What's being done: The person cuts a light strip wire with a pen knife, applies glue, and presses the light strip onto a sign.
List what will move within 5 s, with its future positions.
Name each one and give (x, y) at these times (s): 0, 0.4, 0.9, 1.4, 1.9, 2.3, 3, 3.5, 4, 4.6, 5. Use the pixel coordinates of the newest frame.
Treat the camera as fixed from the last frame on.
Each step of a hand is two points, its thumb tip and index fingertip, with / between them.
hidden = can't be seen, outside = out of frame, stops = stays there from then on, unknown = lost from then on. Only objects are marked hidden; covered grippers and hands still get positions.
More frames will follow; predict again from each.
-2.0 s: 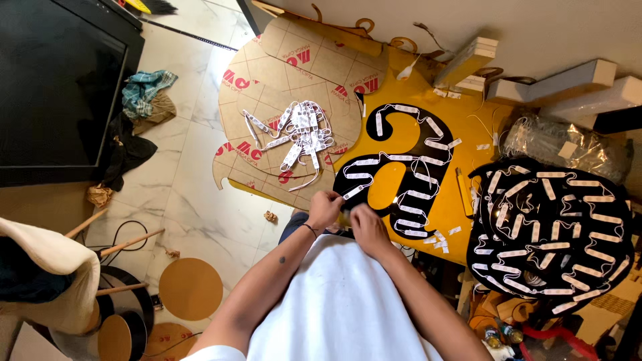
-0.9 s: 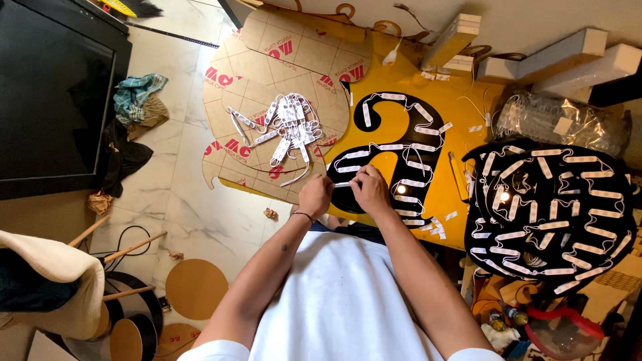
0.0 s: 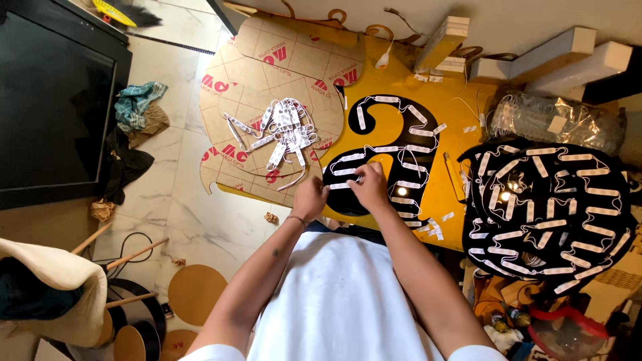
white LED module strip: (341, 183) (340, 186) (340, 186) (340, 187) (340, 185) (340, 185) (342, 198) stops
left hand: (328, 187)/(323, 185) (331, 212)/(330, 207) (323, 222)/(331, 212) (322, 225)/(331, 213) (330, 219)/(338, 212) (328, 219)/(335, 214) (329, 213)/(332, 199) (331, 213)/(331, 200) (330, 213)/(332, 200) (338, 218)/(344, 200) (354, 213)/(356, 213)
right hand: (348, 184)/(356, 174) (335, 216)/(333, 209) (326, 205)/(326, 202) (329, 209)/(331, 212) (367, 236)/(368, 230) (350, 218)/(349, 216) (356, 201)/(358, 208) (354, 199)/(359, 207) (353, 198)/(361, 206) (377, 211)/(379, 207) (368, 220)/(368, 212)

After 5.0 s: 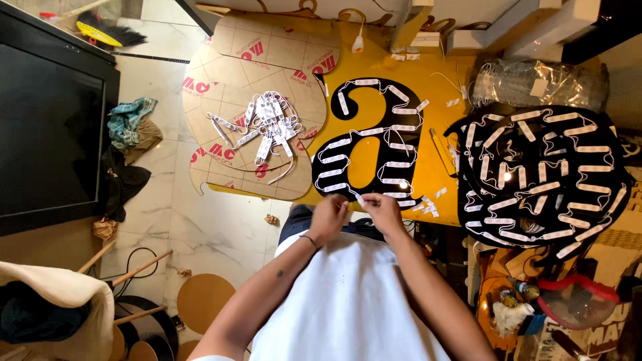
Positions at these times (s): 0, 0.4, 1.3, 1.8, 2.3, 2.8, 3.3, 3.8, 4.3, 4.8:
white LED module strip: (335, 187) (337, 188) (337, 187) (331, 173) (332, 153) (341, 134) (343, 124) stops
yellow pen knife: (441, 152) (441, 152) (441, 152) (440, 147) (379, 180) (373, 160) (373, 155) stops
left hand: (347, 200)/(349, 199) (355, 203)/(353, 208) (352, 201)/(355, 204) (366, 194)/(369, 189) (361, 166)/(364, 161) (363, 147)/(363, 148) (364, 135)/(363, 139) (365, 131)/(364, 137) stops
right hand: (361, 205)/(360, 197) (357, 215)/(355, 205) (363, 216)/(364, 218) (435, 164)/(447, 148) (376, 194)/(377, 185) (375, 172)/(378, 157) (374, 165)/(375, 152) (375, 166)/(376, 152) stops

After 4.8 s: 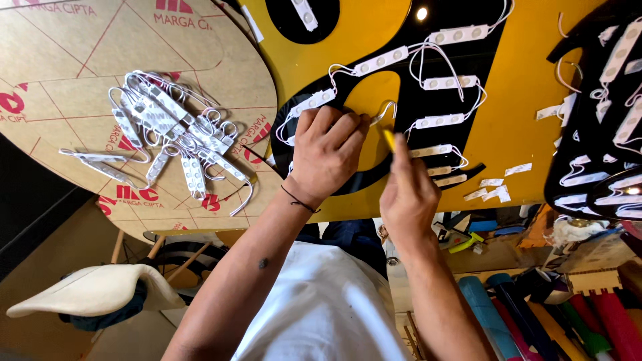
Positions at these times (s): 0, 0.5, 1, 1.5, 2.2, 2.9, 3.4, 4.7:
white LED module strip: (313, 101) (313, 100) (312, 99) (315, 101) (329, 188) (326, 182) (328, 175) (328, 174)
yellow pen knife: (389, 139) (389, 139) (387, 134) (389, 135) (554, 60) stops
left hand: (367, 122)/(366, 126) (368, 120)/(364, 127) (366, 117)/(366, 123) (371, 120)/(367, 123) (350, 204)/(361, 197) (362, 211)/(365, 186) (356, 189)/(362, 176) (363, 196)/(363, 198)
right hand: (399, 162)/(396, 135) (397, 162)/(393, 135) (395, 157)/(392, 130) (399, 159)/(398, 132) (445, 164)/(439, 154) (368, 202)/(366, 198) (365, 218)/(369, 215) (417, 233)/(423, 217)

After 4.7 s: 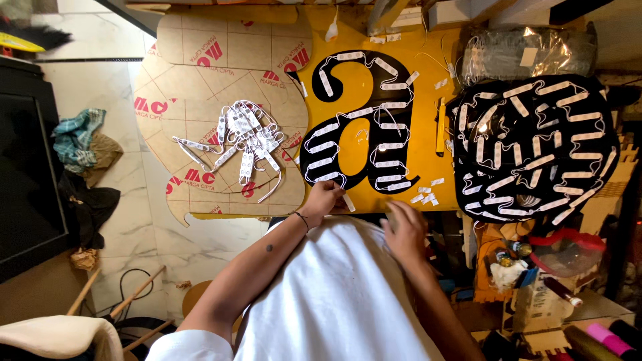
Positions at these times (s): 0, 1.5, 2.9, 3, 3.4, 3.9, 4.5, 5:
white LED module strip: (326, 176) (322, 162) stops
left hand: (347, 193)/(347, 196) (342, 190)/(340, 184) (339, 185)/(336, 184) (339, 186)/(336, 185) (341, 188)/(338, 183) stops
right hand: (383, 220)/(385, 204) (349, 186)/(354, 191) (354, 185)/(353, 193) (353, 186)/(353, 194) (353, 185)/(352, 193) (360, 186)/(359, 185) (361, 193)/(360, 189) (361, 201)/(354, 179)

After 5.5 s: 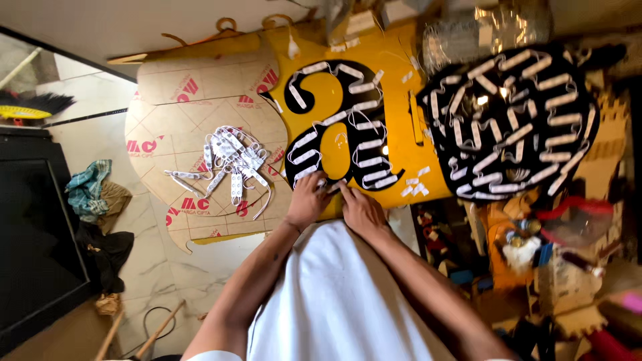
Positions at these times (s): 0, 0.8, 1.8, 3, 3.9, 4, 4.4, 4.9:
white LED module strip: (306, 170) (319, 184) stops
black letter "a" sign: (344, 121) (344, 121) (344, 121) (344, 121) (344, 121) (344, 121) (344, 121) (351, 138)
small white glue bottle: (293, 47) (293, 47) (293, 47) (296, 50) (327, 75) (339, 74) (398, 165) (404, 169)
left hand: (333, 192)/(328, 190) (269, 255)/(255, 237) (270, 253)/(265, 249) (284, 290)/(275, 289) (309, 220)/(297, 201) (321, 213)/(309, 190) (322, 214)/(311, 187) (332, 209)/(323, 202)
right hand: (348, 202)/(339, 180) (406, 213)/(402, 203) (416, 217)/(407, 211) (292, 64)/(294, 39) (324, 76)/(319, 66) (334, 75)/(330, 65) (385, 175)/(391, 164) (395, 172)/(398, 159)

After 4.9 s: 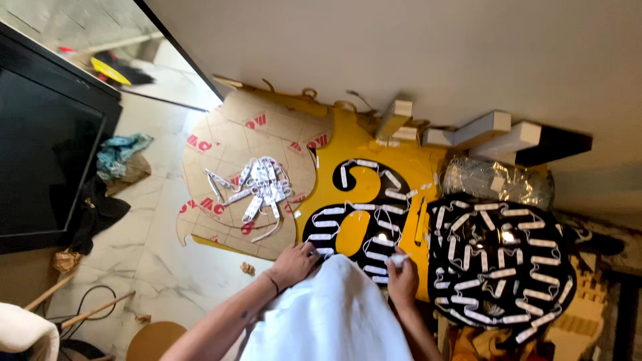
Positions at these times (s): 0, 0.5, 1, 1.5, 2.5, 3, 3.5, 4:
small white glue bottle: (398, 260) (400, 247) (396, 244) (351, 216) (343, 219) (342, 219) (343, 220) (354, 208)
left hand: (323, 265)/(318, 257) (338, 287)/(352, 274) (328, 237)/(331, 227) (317, 208)/(323, 185) (314, 202)/(328, 186) stops
right hand: (390, 259)/(396, 249) (389, 242)/(402, 230) (383, 236)/(397, 225) (339, 209)/(343, 206) (334, 212)/(339, 210) (335, 212)/(339, 210) (334, 213)/(339, 211) (342, 210)/(346, 204)

